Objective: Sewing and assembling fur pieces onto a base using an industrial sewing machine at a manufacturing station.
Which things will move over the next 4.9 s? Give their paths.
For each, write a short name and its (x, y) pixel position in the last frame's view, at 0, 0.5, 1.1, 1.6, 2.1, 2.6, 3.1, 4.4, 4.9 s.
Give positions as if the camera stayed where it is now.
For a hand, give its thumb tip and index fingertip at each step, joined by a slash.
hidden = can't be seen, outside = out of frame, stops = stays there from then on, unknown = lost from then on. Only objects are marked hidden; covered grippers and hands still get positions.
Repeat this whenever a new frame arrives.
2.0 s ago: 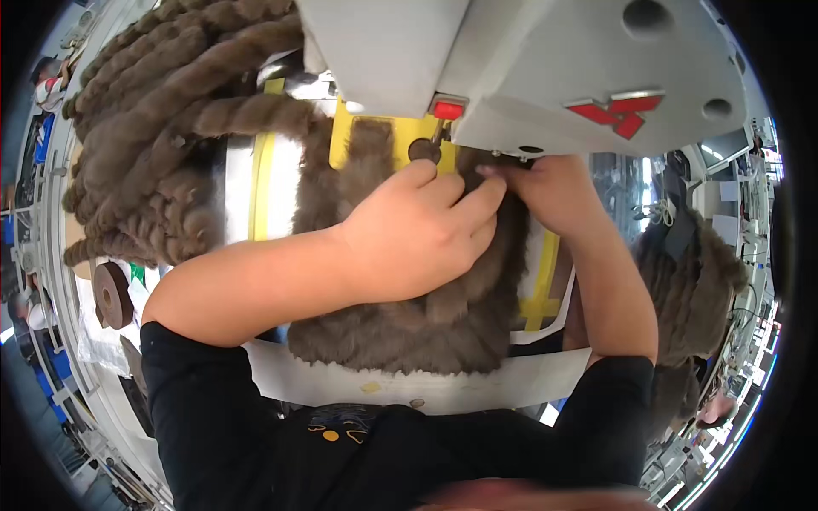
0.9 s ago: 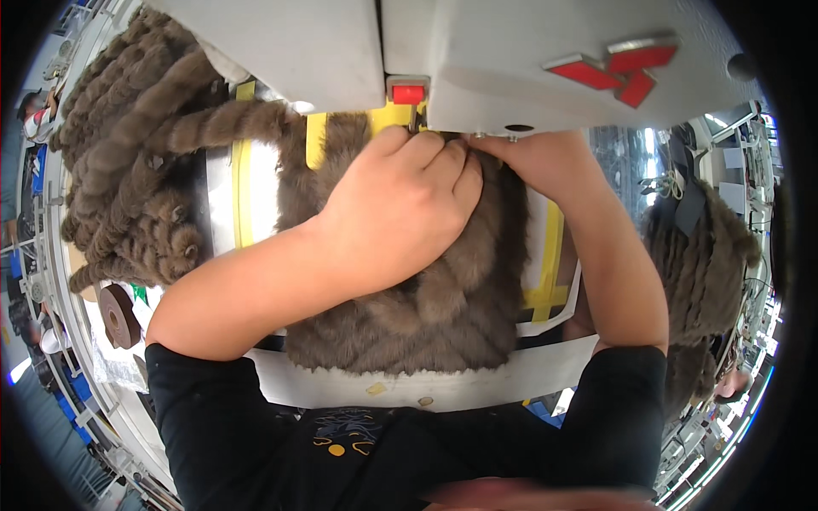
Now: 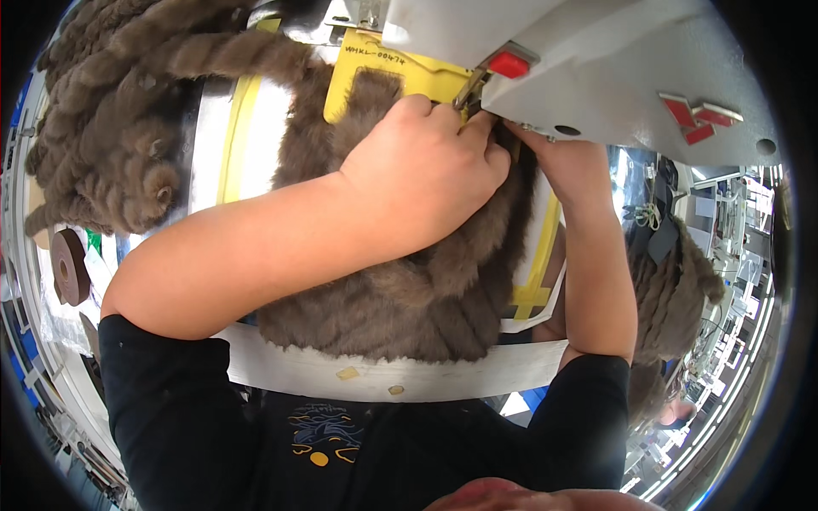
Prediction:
brown fur panel with looped fur handle: (399, 255) (405, 257) (405, 252) (410, 252) (414, 251) (405, 250) (419, 250) (409, 244) (410, 224)
left hand: (452, 168)/(466, 153) (455, 166)/(478, 149) (445, 159)/(469, 146) (444, 162)/(469, 143) (439, 159)/(466, 139) (437, 168)/(460, 145) (448, 170)/(466, 152) (437, 197)/(477, 161) (441, 175)/(475, 137)
right hand: (502, 120)/(517, 95) (501, 116)/(513, 94) (509, 111)/(518, 92) (518, 168)/(492, 141) (514, 165)/(495, 151) (515, 168)/(499, 148) (526, 167)/(511, 154) (538, 145)/(508, 128) (537, 126)/(530, 112)

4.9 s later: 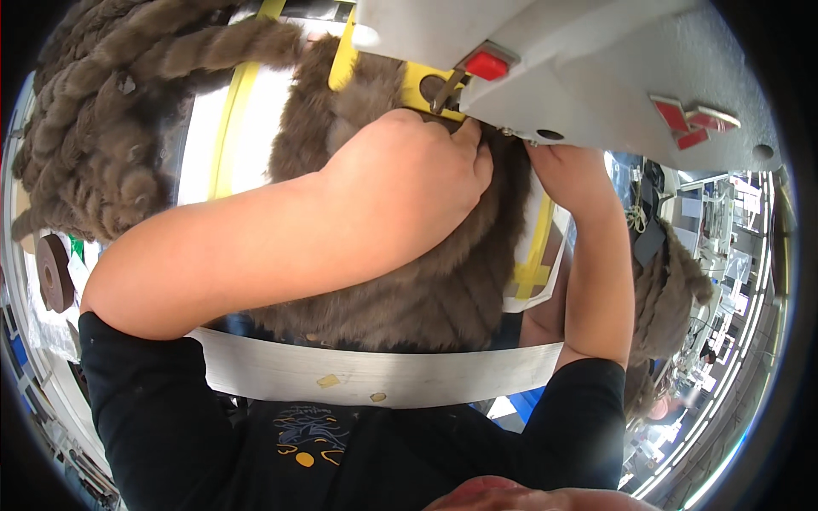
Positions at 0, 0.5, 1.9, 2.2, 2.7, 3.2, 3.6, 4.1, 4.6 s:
brown fur panel with looped fur handle: (396, 230) (388, 228) (396, 246) (400, 249) (408, 253) (398, 250) (420, 251) (470, 251) (459, 344)
left hand: (428, 180)/(463, 142) (410, 173)/(443, 134) (389, 179)/(441, 150) (372, 208)/(438, 169) (366, 239)/(461, 178) (379, 222)/(448, 169) (413, 232)/(453, 186) (452, 284)/(470, 268) (414, 406)/(447, 377)
right hand: (525, 131)/(519, 117) (514, 127)/(514, 110) (502, 179)/(475, 160) (501, 196)/(468, 175) (502, 195)/(484, 186) (498, 195)/(478, 184) (517, 201)/(507, 198) (549, 244)/(556, 205) (525, 298)/(523, 267)

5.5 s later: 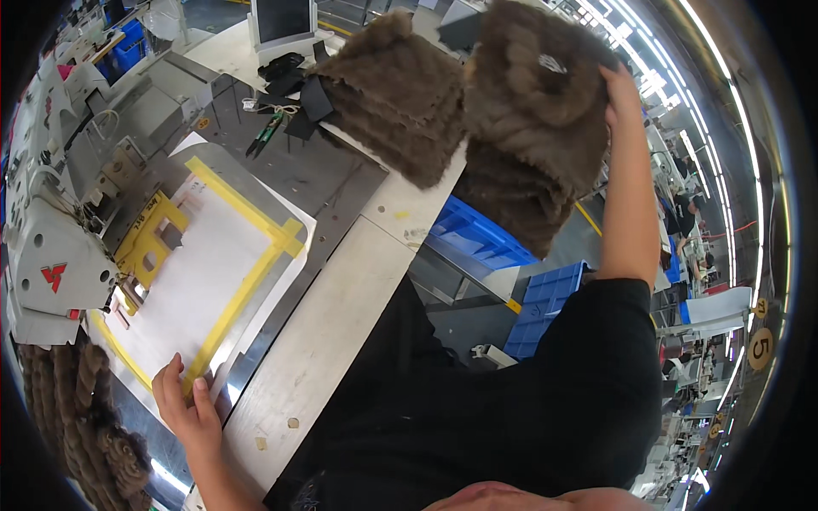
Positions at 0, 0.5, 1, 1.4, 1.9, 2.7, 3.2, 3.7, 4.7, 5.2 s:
brown fur panel with looped fur handle: (537, 96) (520, 149) hidden hidden hidden hidden hidden (511, 155) stops
brown fur panel with black straps: hidden hidden hidden hidden outside outside hidden (177, 414) (189, 395) (215, 400)
left hand: (195, 380)/(175, 360) (203, 383)/(181, 359) (225, 361)/(195, 346) outside outside outside unknown
right hand: (593, 62)/(591, 49) (551, 115)/(558, 115) unknown

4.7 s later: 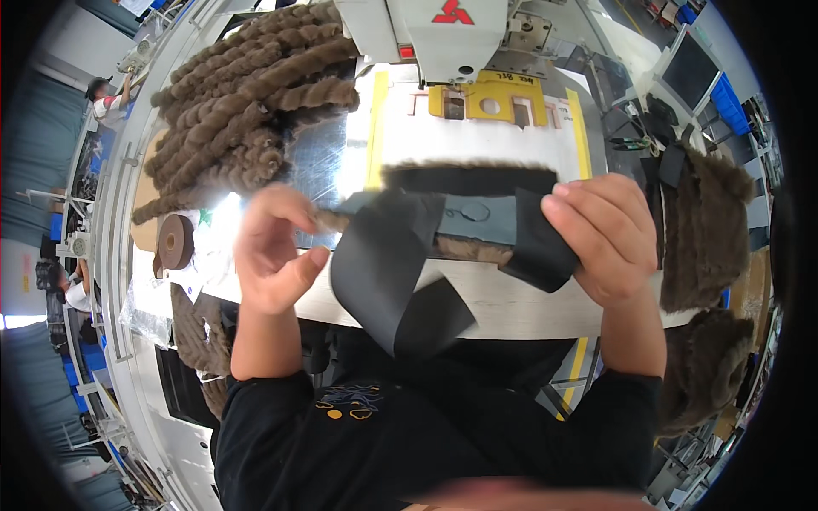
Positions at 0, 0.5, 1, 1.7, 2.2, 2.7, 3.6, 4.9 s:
brown fur panel with black straps: (454, 217) (495, 253) (473, 280) (471, 274) (485, 249) (486, 243) (486, 196) (488, 190)
left hand: (318, 273)/(303, 225) (363, 281)/(413, 261) (415, 222)/(434, 210) (401, 116)/(385, 127) (410, 74)/(405, 78) (422, 166)/(414, 161) (418, 120)/(412, 107) (418, 139)/(414, 130)
right hand: (565, 234)/(551, 205) (587, 302)/(581, 277) (549, 231)/(537, 217) (563, 137)/(580, 153) (558, 86)/(571, 105) (575, 175)/(573, 152) (548, 141)/(555, 130) (558, 148)/(553, 126)

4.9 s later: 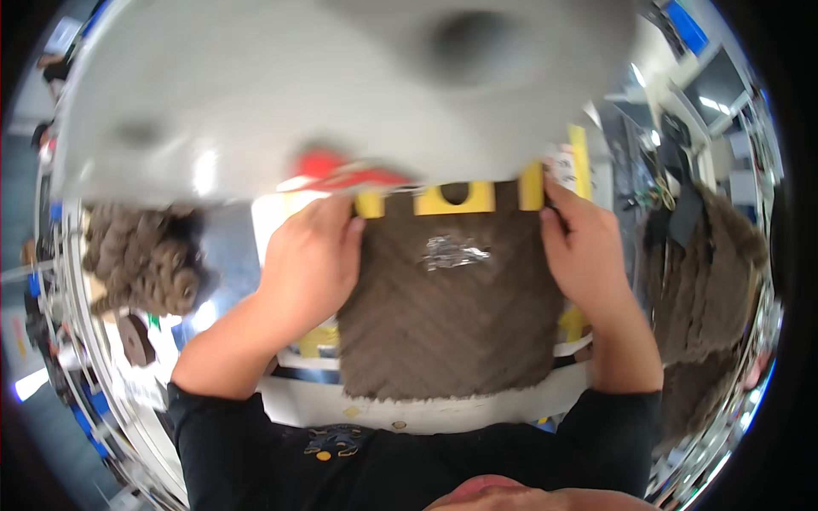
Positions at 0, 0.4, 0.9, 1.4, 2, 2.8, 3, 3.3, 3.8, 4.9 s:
brown fur panel with black straps: (450, 291) (451, 280) (460, 279) (451, 284) (446, 289) (451, 257) (443, 255) (443, 271) (434, 319) (434, 319)
twisted brown fur strip: (192, 192) (192, 192) (192, 192) (192, 192) (192, 192) (192, 229) (134, 263) hidden (399, 442) (459, 475)
left hand: (353, 226)/(346, 212) (367, 219)/(357, 188) (362, 213)/(363, 187) (347, 207)/(349, 187) (345, 209)/(344, 182) (220, 205)/(219, 192) (172, 224)/(154, 203) unknown
right hand: (547, 216)/(542, 180) (559, 205)/(552, 171) (566, 203)/(564, 174) (552, 202)/(546, 169) (547, 204)/(544, 167) (544, 193)/(543, 154) (534, 193)/(533, 154) (541, 220)/(554, 165) (436, 397)/(473, 365) (450, 402)/(462, 384)

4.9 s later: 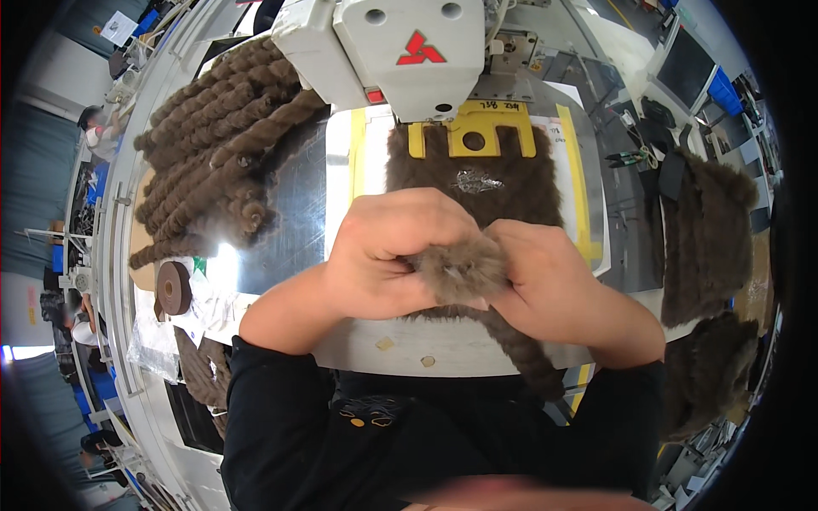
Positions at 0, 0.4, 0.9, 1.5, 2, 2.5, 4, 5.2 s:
twisted brown fur strip: (492, 313) (500, 316) (496, 322) (488, 292) (452, 262) (448, 254) (445, 237) (445, 243)
left hand: (473, 297)/(475, 250) (481, 286)/(492, 251) (470, 279)/(481, 263) (511, 258)/(511, 231) (456, 202)/(473, 186) (430, 196)/(452, 161) (423, 170)/(440, 145) (430, 169)/(433, 152)
right hand: (479, 289)/(489, 270) (493, 275)/(489, 253) (509, 285)/(502, 258) (513, 226)/(523, 211) (457, 143)/(463, 143) (454, 146)/(466, 131) (478, 143)/(477, 130) (472, 164)/(458, 148)

